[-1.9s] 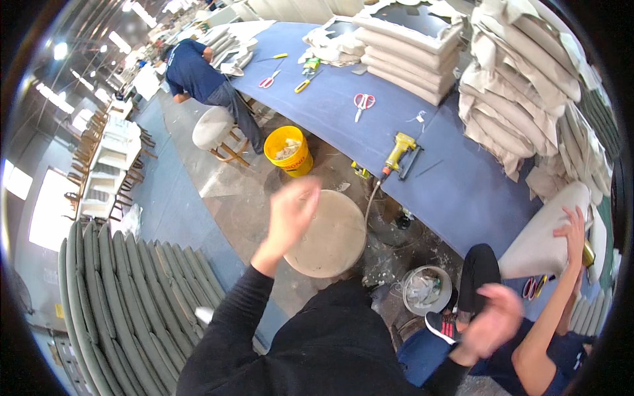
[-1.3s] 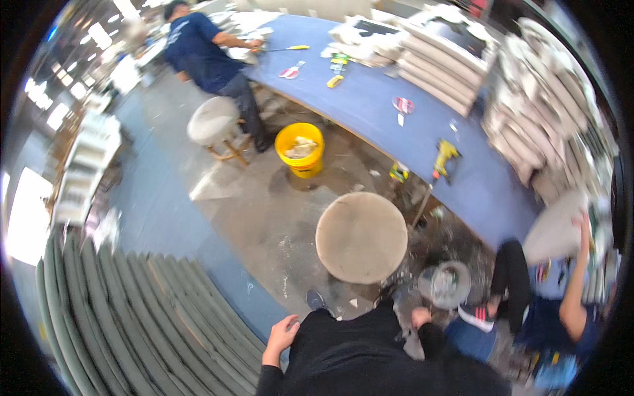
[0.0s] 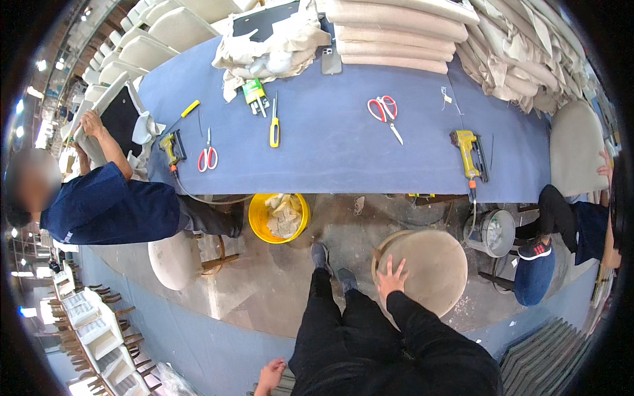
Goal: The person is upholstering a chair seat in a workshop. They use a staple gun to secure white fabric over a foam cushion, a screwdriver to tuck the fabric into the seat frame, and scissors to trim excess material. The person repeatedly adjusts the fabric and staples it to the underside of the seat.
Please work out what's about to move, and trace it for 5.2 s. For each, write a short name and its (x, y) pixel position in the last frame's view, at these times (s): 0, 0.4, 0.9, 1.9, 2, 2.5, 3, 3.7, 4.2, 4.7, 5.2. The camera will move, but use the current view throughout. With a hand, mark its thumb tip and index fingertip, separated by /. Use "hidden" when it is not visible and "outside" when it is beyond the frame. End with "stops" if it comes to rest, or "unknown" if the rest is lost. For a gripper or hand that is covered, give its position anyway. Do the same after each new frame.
red-handled scissors: (385, 115) (385, 115) (385, 115) (413, 163) (418, 166) (376, 172) (466, 167) (490, 159) (490, 159) (490, 159) (502, 152)
yellow pneumatic staple gun: (469, 154) (469, 154) (469, 146) (514, 159) stops
small white fabric scrap: (448, 99) (448, 99) (448, 99) (448, 99) (448, 99) (448, 99) (448, 99) (444, 100) (458, 145) (373, 165) (395, 158)
left hand: (284, 367)/(283, 363) (266, 289)/(266, 284) (351, 174)/(354, 166) (418, 158)/(413, 155) (420, 164)/(416, 163) (374, 169)/(371, 170) (467, 155)/(466, 160) (431, 109)/(431, 101) (449, 159)/(443, 158) (367, 179)/(366, 180) (389, 171)/(382, 176)
right hand: (378, 288)/(378, 272) (396, 249)/(396, 243) (453, 174)/(464, 156) (493, 174)/(506, 162) (488, 185)/(502, 173) (425, 271)/(437, 262) (429, 269)/(431, 263) (493, 185)/(491, 189) (489, 174)/(495, 167) (493, 168)/(494, 174) (485, 158)/(490, 162)

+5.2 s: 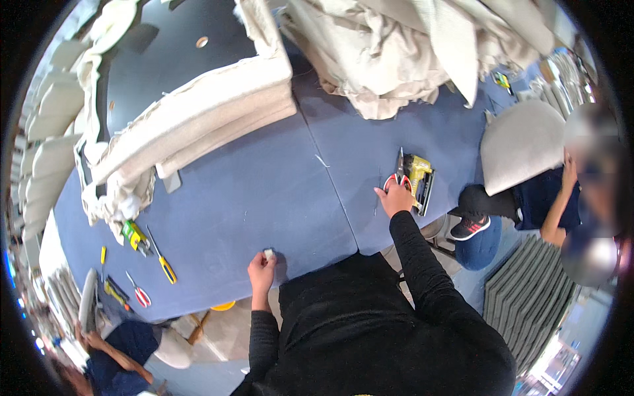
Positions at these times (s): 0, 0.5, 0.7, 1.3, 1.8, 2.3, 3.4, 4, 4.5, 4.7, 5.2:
thin dark metal rod: (377, 205) (374, 205) (371, 189) (308, 138) (309, 129) hidden hidden hidden (349, 209) (345, 200) (333, 174)
left hand: (272, 256)/(269, 261) (267, 247)/(270, 255) (268, 244)/(271, 255) (268, 247)/(272, 259) (269, 246)/(271, 259) (270, 247)/(271, 259) (273, 243)/(274, 247) (276, 246)/(277, 250) (274, 245)/(275, 250) stops
right hand: (378, 189)/(386, 189) (378, 189)/(387, 187) (371, 192)/(376, 195) (322, 147)/(327, 151) (325, 136)/(330, 138) (330, 138)/(334, 138) (360, 203)/(363, 202) (369, 213)/(374, 210) (360, 208)/(363, 208) (370, 248)/(373, 246) (340, 176)/(343, 178)

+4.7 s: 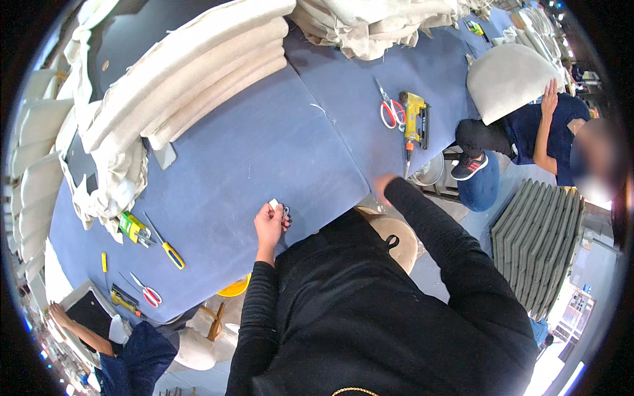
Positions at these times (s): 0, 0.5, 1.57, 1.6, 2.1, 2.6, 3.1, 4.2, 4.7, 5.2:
small white fabric scrap: (273, 204) (276, 202) (214, 228) (207, 227) (185, 221) stops
thin dark metal rod: (347, 142) (336, 114) (321, 212) (326, 213) hidden hidden hidden hidden hidden hidden
left hand: (281, 204)/(282, 211) (277, 206)/(278, 213) (234, 222)/(226, 223) (227, 225)/(215, 225) (371, 246)/(375, 223) (244, 208)/(229, 190) (260, 242)/(258, 237) (199, 220)/(187, 209) (237, 78)/(230, 73) unknown
right hand: (378, 195)/(380, 194) (338, 122)/(341, 125) (345, 207)/(340, 201) (351, 209)/(345, 201) (406, 232)/(404, 224) (391, 264)/(390, 268) (357, 196)/(359, 194) (373, 215)/(377, 208) (364, 179)/(362, 174) (456, 45)/(443, 18)

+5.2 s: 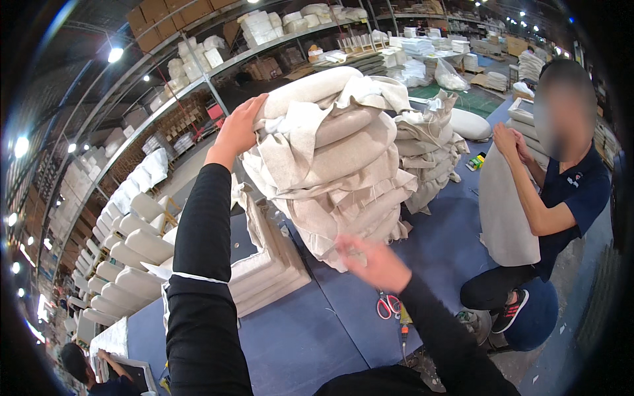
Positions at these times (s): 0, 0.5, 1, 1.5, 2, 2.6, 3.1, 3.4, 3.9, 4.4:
fabric-covered chair seat: (309, 89) (304, 90) (281, 99) (279, 216) (278, 227) (279, 331) (296, 332) (272, 334) (279, 358) (265, 367)
left hand: (254, 128)/(268, 96) (256, 133)/(270, 100) (237, 138)/(259, 96) (246, 330)/(231, 302) (248, 308)/(248, 290) (207, 294)/(227, 283) (263, 319)/(242, 281) (244, 342)/(229, 313) (269, 360)/(254, 337) (249, 368)/(236, 347)
right hand: (342, 259)/(338, 240) (314, 152)/(321, 127) (332, 154)/(327, 126) (369, 234)/(356, 218) (321, 321)/(330, 278) (360, 372)/(342, 355) (346, 366)/(340, 358) (280, 371)/(268, 364) outside outside/(193, 370)

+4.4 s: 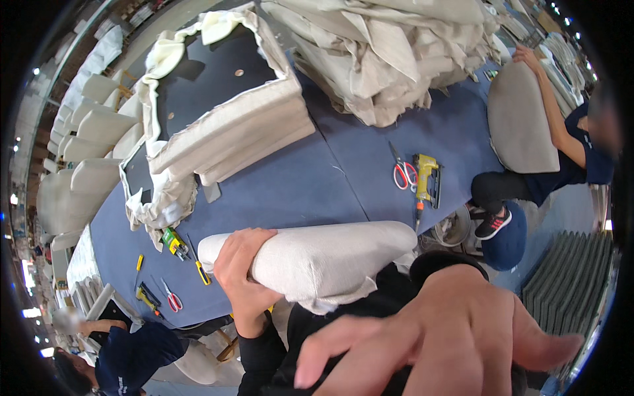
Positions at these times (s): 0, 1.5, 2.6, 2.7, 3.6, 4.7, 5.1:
fabric-covered chair seat: (312, 259) (236, 245) (279, 183) (304, 187) (350, 227) (349, 230) (382, 241)
left hand: (294, 266)/(270, 233) (387, 372)/(387, 370) (265, 313)/(266, 320) (263, 301)/(262, 310) (293, 274)/(293, 261) (273, 191)/(286, 140) (376, 182)/(422, 157)
right hand: outside/(409, 381) (240, 217)/(212, 173) (333, 206)/(348, 144) (353, 197)/(355, 147) (346, 185)/(358, 144) (282, 236)/(283, 170) (372, 358)/(359, 348)

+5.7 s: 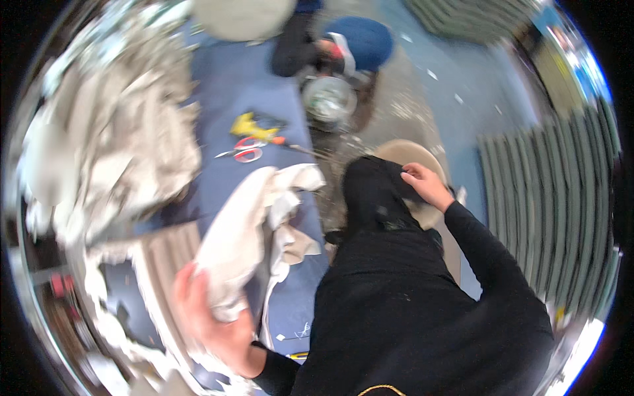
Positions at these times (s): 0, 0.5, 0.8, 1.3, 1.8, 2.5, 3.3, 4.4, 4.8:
fabric-covered chair seat: (253, 243) (261, 359) (251, 322) (227, 325) (204, 323) (208, 322) (215, 333) (207, 325) (213, 326)
yellow-handled screwdriver: (296, 354) (296, 354) (296, 354) (300, 338) (219, 314) (224, 331) (235, 314) (237, 287) (235, 296)
left hand: (237, 294)/(199, 268) (274, 336)/(244, 361) (268, 352)/(263, 363) (305, 329)/(300, 328) (247, 322)/(227, 322) (253, 336)/(226, 341) (260, 316)/(239, 319) (258, 295)/(242, 287) (257, 301)/(236, 303)
right hand: (404, 176)/(405, 169) (267, 309)/(214, 302) (219, 301)/(172, 294) (157, 290)/(159, 265) (166, 292)/(146, 286) (169, 295)/(143, 283) (185, 309)/(149, 301) (176, 296)/(147, 284) (170, 295)/(148, 285)

